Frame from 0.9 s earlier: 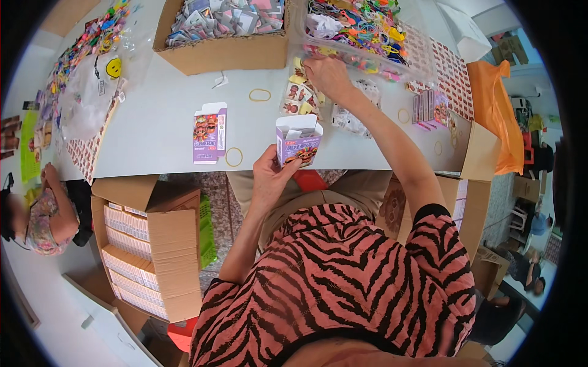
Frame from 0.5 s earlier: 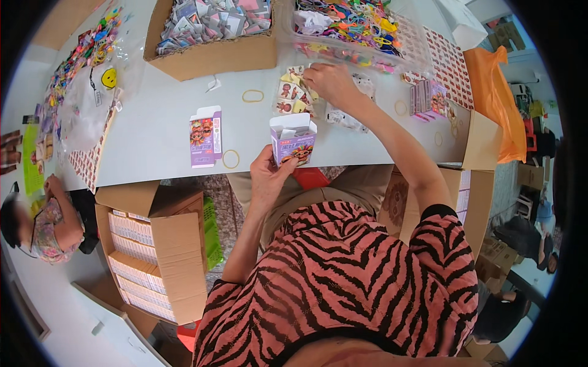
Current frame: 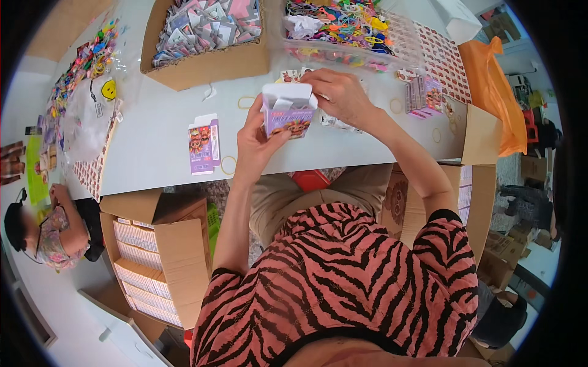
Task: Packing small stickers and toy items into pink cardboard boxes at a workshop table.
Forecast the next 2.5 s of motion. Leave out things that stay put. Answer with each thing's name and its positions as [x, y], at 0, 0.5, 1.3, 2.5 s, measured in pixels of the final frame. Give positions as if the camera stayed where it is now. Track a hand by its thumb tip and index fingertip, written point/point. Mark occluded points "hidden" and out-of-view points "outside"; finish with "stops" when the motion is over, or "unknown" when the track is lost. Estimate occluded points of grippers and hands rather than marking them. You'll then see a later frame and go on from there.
open purple printed carton: [288, 112] [299, 96] [305, 97] [298, 102]
small yellow cartoon sticker: [302, 75] [310, 57] hidden [293, 95]
left hand: [286, 132]/[281, 110] [297, 113]/[294, 101] [295, 115]/[292, 104] [301, 126]/[296, 104]
right hand: [312, 96]/[302, 87] [325, 76]/[321, 67] [329, 97]/[317, 87] [326, 111]/[316, 90]

